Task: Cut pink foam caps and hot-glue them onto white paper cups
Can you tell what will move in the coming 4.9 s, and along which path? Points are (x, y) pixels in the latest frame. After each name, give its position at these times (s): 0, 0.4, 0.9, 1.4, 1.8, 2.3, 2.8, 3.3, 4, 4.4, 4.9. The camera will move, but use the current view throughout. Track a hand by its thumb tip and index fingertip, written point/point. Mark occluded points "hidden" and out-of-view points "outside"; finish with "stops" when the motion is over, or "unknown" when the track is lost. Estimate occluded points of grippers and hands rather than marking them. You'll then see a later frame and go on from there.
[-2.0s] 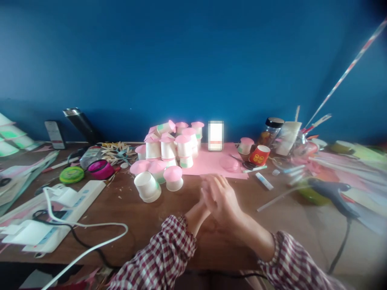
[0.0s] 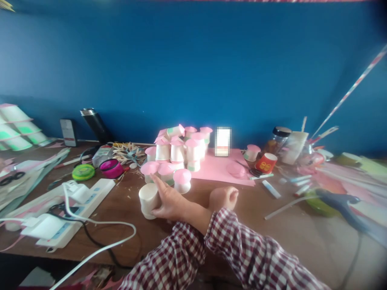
white paper cup with green print: (149, 201) (148, 204) (168, 181) (158, 190) (159, 205) (156, 204) (209, 163) (213, 171) (208, 176) (205, 178) (205, 178)
left hand: (236, 193)/(237, 192) (236, 193)/(238, 194) (238, 198)/(239, 201) (239, 200)/(239, 203) (239, 199)/(240, 199) (238, 198)/(240, 199) unknown
right hand: (151, 213)/(150, 173) (149, 220)/(150, 175) (169, 194)/(181, 154) (159, 208)/(163, 159) (160, 225)/(163, 178) (159, 225)/(161, 193) (205, 182)/(213, 154) (212, 183)/(214, 166) unknown

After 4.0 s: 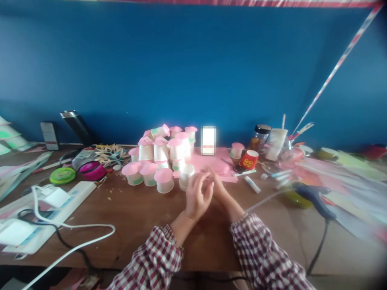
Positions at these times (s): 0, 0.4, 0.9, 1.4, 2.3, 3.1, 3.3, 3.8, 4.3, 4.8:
white cup with pink cap: (164, 180) (164, 180) (164, 180) (164, 180) (164, 180) (165, 181) (166, 179) (166, 177) (171, 173) (167, 172)
left hand: (211, 184)/(210, 175) (225, 194)/(214, 177) (216, 186)/(216, 189) (211, 182)/(213, 180) (217, 188)/(219, 187) (169, 189)/(157, 180) (170, 188)/(156, 177) (168, 185)/(156, 173) (170, 181)/(162, 172) (165, 182)/(160, 175)

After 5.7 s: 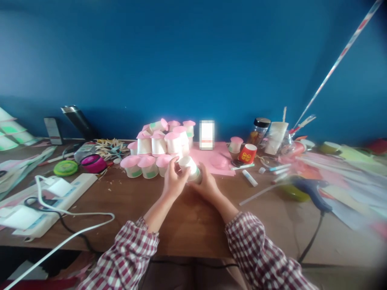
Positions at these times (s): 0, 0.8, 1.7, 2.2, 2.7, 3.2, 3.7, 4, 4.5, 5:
white paper cup with green print: (189, 168) (186, 164) (179, 164) (178, 174) (180, 177) (199, 176) (202, 174) (205, 177) (204, 177) (202, 179)
white paper cup with green print: hidden (194, 172) (198, 169) (202, 158) (196, 158) stops
blue hot glue gun: (310, 188) (310, 188) (310, 188) (310, 188) (310, 188) (310, 188) (310, 188) (310, 188) (312, 187) (303, 180)
left hand: (190, 168)/(180, 157) (188, 164)/(176, 153) (172, 163)/(170, 154) (170, 168)/(174, 166) (175, 168)/(180, 167) (194, 166)/(202, 167) (198, 169)/(204, 168) (201, 173)/(206, 169) (200, 173)/(205, 169) (197, 171)/(203, 172)
right hand: (188, 185)/(198, 162) (190, 182)/(198, 162) (194, 180)/(204, 160) (196, 167)/(208, 150) (198, 165)/(202, 158) (206, 165)/(202, 162) (210, 168)/(208, 163) (267, 184)/(272, 171) (312, 194)/(321, 191) (305, 190)/(305, 186)

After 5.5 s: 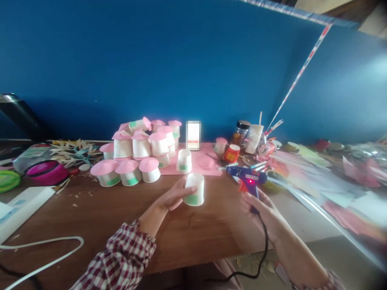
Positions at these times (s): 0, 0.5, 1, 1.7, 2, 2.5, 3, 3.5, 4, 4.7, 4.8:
blue hot glue gun: (249, 177) (246, 185) (239, 189) stops
right hand: (246, 193)/(245, 192) (244, 200)/(236, 197) (238, 203)/(231, 203) (235, 204)/(233, 208) (235, 203)/(236, 210) (235, 203)/(239, 212) stops

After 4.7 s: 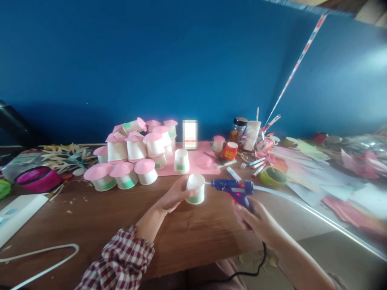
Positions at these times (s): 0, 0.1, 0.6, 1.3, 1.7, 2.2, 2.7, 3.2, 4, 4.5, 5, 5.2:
blue hot glue gun: (237, 189) (238, 188) (237, 190) (235, 191) (237, 191) (267, 177) (278, 173) stops
pink foam cap: (204, 161) (204, 161) (204, 161) (204, 161) (204, 161) (204, 161) (204, 161) (204, 161) (205, 159) (205, 178) (198, 167) (198, 167)
left hand: (199, 191)/(201, 181) (199, 192)/(201, 181) (199, 193)/(200, 181) (199, 193)/(200, 180) (199, 193)/(199, 180) (196, 186)/(197, 179) (196, 187)/(197, 179) (200, 194)/(201, 183) (198, 190)/(199, 177) (199, 194)/(202, 178) (192, 184)/(195, 179) (192, 185)/(195, 181)
right hand: (233, 203)/(237, 212) (233, 203)/(237, 211) (233, 204)/(239, 214) (232, 205)/(238, 215) (234, 206)/(239, 215) (260, 188)/(263, 181) (278, 184)/(283, 179) (252, 172)/(251, 170) (203, 160)/(206, 154) (205, 174)/(199, 170) (204, 172)/(205, 174) (203, 174)/(205, 177)

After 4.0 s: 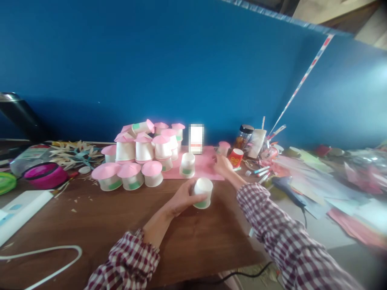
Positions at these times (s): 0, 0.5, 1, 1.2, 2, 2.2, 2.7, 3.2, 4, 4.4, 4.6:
pink foam cap: (211, 164) (213, 184) (207, 172) (208, 172) (214, 179) (211, 187) stops
left hand: (207, 196)/(207, 183) (209, 200)/(211, 184) (202, 189)/(204, 185) (202, 190)/(204, 186) (204, 193)/(201, 179) (196, 180)/(199, 181) (202, 184)/(198, 188) (203, 186)/(195, 185) (205, 188)/(198, 186) stops
right hand: (210, 165)/(212, 159) (213, 180)/(206, 175) (213, 178)/(212, 180) (212, 179)/(213, 183) (223, 178)/(225, 181) (220, 181)/(223, 183) (218, 183)/(221, 185) (218, 184)/(221, 186) (216, 188)/(218, 187) (214, 189)/(216, 186) (212, 190)/(216, 186)

